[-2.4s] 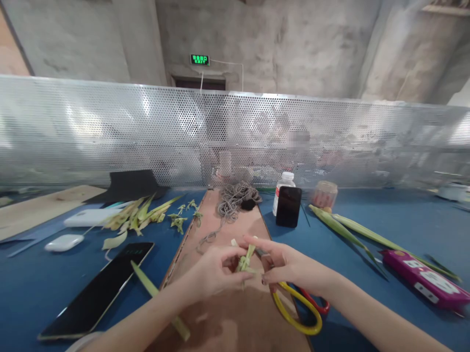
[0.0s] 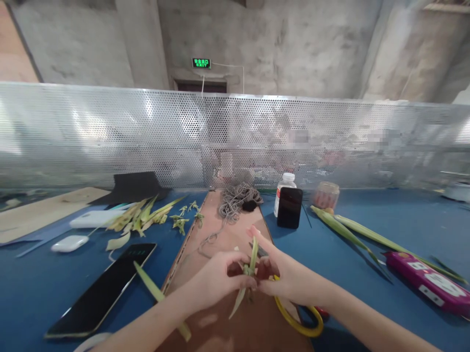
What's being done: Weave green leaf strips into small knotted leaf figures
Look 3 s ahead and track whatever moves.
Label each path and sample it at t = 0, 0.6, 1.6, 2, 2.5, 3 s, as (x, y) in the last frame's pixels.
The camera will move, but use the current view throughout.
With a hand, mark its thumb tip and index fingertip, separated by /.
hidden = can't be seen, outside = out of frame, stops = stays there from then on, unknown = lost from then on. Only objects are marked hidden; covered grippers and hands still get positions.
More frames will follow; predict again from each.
knotted green leaf figure: (249, 272) (252, 274) (253, 274) (251, 269) (247, 256) (242, 253)
left hand: (258, 283)/(263, 271) (253, 285)/(254, 246) (255, 288)/(255, 238) (251, 273)/(252, 236) (252, 262)/(256, 248) (244, 256)/(248, 246)
right hand: (256, 289)/(253, 231) (258, 289)/(253, 230) (262, 293)/(257, 231) (256, 284)/(258, 225) (256, 276)/(266, 222) (262, 263)/(256, 228)

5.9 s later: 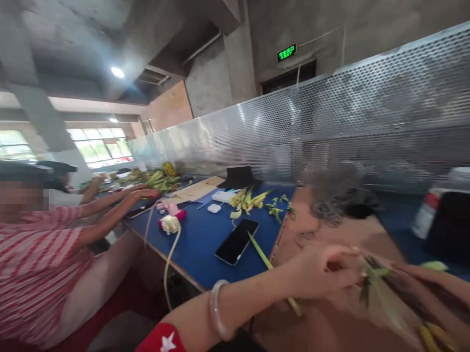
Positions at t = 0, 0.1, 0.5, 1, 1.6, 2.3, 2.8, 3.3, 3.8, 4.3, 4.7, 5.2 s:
knotted green leaf figure: (372, 275) (376, 276) (366, 267) (365, 273) (367, 277) (370, 288) (367, 290) (367, 293) (370, 297) (372, 302) (363, 292) (367, 286)
left hand: (364, 279)/(366, 254) (379, 289)/(374, 253) (378, 278)/(366, 232) (370, 279)/(369, 239) (376, 289)/(359, 267) (378, 300)/(376, 277) (375, 303)/(368, 279) (371, 275)/(366, 283) (358, 266)/(352, 272) (362, 264)/(357, 274) (364, 273)/(355, 280) (363, 267)/(352, 267)

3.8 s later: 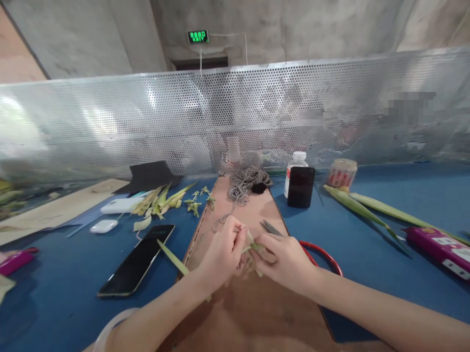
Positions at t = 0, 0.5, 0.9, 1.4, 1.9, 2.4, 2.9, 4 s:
knotted green leaf figure: (253, 248) (254, 251) (250, 247) (253, 240) (254, 233) (257, 239) (255, 242) (260, 247)
left hand: (246, 229)/(244, 235) (248, 227)/(247, 235) (250, 233)/(245, 240) (249, 229)/(244, 231) (254, 237)/(253, 228) (253, 240)/(254, 231) (257, 248)/(257, 236) (257, 250)/(261, 246)
right hand: (256, 250)/(260, 254) (256, 254)/(260, 256) (258, 252)/(259, 254) (255, 246)/(255, 240) (262, 237)/(259, 241) (267, 247)/(262, 247) (266, 250)/(263, 255) (262, 231)/(265, 240)

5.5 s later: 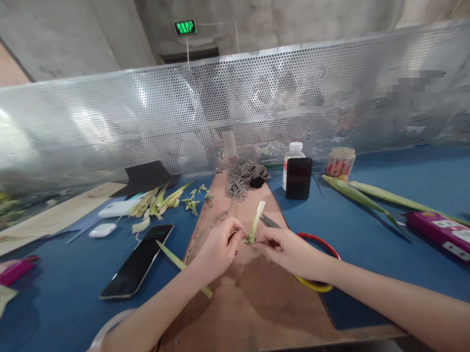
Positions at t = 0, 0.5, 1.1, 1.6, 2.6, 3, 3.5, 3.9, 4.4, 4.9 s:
knotted green leaf figure: (251, 239) (255, 233) (258, 233) (254, 232) (252, 240) (252, 242) (255, 226) (245, 239) (247, 248) (247, 248)
long pale green leaf strip: (181, 266) (181, 266) (181, 266) (181, 266) (181, 266) (181, 266) (181, 266) (187, 271) (249, 248) (249, 241)
left hand: (242, 231)/(243, 237) (250, 234)/(248, 218) (250, 236)/(240, 204) (252, 241)/(250, 218) (249, 230)/(247, 241) (249, 233)/(247, 242) (206, 241)/(210, 236) (197, 275)/(198, 278) (245, 247)/(246, 243) (246, 234)/(245, 239)
right hand: (258, 244)/(264, 254) (257, 243)/(248, 226) (258, 237)/(253, 238) (260, 236)/(256, 234) (254, 250)/(247, 231) (258, 252)/(248, 230) (267, 235)/(261, 208) (262, 236)/(252, 220) (260, 240)/(257, 243) (261, 241)/(256, 243)

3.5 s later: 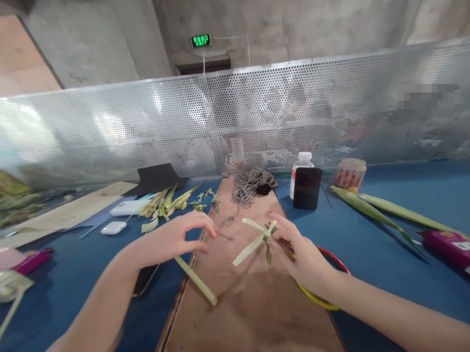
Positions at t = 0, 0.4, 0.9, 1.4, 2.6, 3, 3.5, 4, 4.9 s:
knotted green leaf figure: (266, 236) (255, 248) (263, 259) stops
long pale green leaf strip: (192, 275) (195, 277) (258, 257) (258, 250) (258, 250) (263, 240) (255, 245) stops
left hand: (214, 248)/(218, 242) (203, 281)/(204, 285) (252, 256)/(253, 252) (254, 243)/(252, 248) (255, 241)/(254, 238) (252, 247)/(262, 251) (259, 253)/(260, 246) (258, 255)/(256, 242) (259, 257)/(257, 246)
right hand: (275, 245)/(270, 217) (269, 246)/(260, 229) (268, 250)/(264, 252) (268, 251)/(263, 252) (269, 251)/(266, 250) (266, 246)/(268, 250) (267, 246)/(266, 246) (271, 245)/(263, 220) (271, 244)/(263, 225)

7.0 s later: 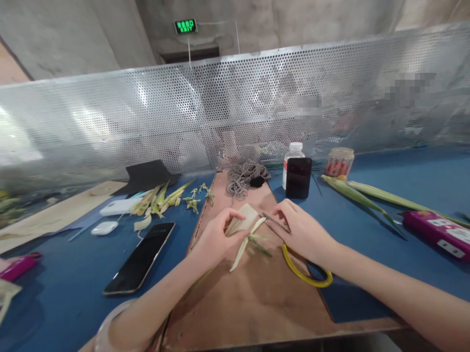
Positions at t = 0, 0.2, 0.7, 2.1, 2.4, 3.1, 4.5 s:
long pale green leaf strip: (238, 224) (230, 220) (223, 234) (251, 233) (254, 242) (288, 219) (282, 224)
scissors with red and yellow handles: (301, 261) (301, 250) (289, 226) stops
left hand: (247, 231)/(243, 220) (243, 223)/(238, 210) (229, 207)/(226, 197) (253, 234)/(243, 193) unknown
right hand: (273, 223)/(276, 222) (291, 252)/(303, 241) (294, 229)/(295, 223) (267, 244)/(250, 223) (258, 243)/(248, 219) (287, 211)/(276, 195) (260, 242)/(259, 239)

